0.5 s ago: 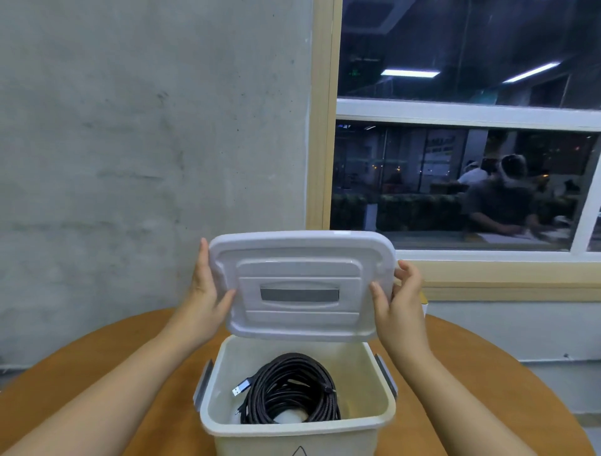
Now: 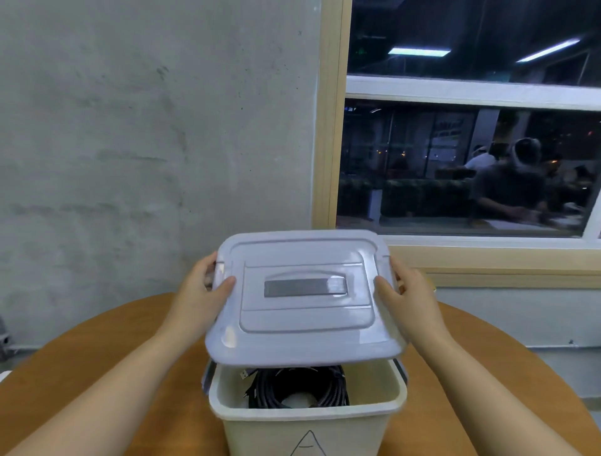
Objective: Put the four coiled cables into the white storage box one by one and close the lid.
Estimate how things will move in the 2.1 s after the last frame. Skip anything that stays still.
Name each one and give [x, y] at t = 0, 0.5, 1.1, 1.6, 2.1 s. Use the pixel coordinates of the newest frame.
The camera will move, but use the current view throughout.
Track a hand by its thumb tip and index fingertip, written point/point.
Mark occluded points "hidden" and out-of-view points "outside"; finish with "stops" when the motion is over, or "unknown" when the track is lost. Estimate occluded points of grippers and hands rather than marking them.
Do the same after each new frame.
white plastic box lid with gray handle: [304, 294] [307, 342] [306, 363] [280, 350] [280, 350]
left hand: [231, 277]/[223, 252] [250, 331]/[232, 304] [241, 347]/[228, 321] [219, 337]/[178, 334] [213, 335]/[182, 317]
right hand: [378, 276]/[370, 264] [369, 324]/[363, 317] [373, 346]/[374, 339] [342, 334]/[372, 324] [341, 330]/[349, 335]

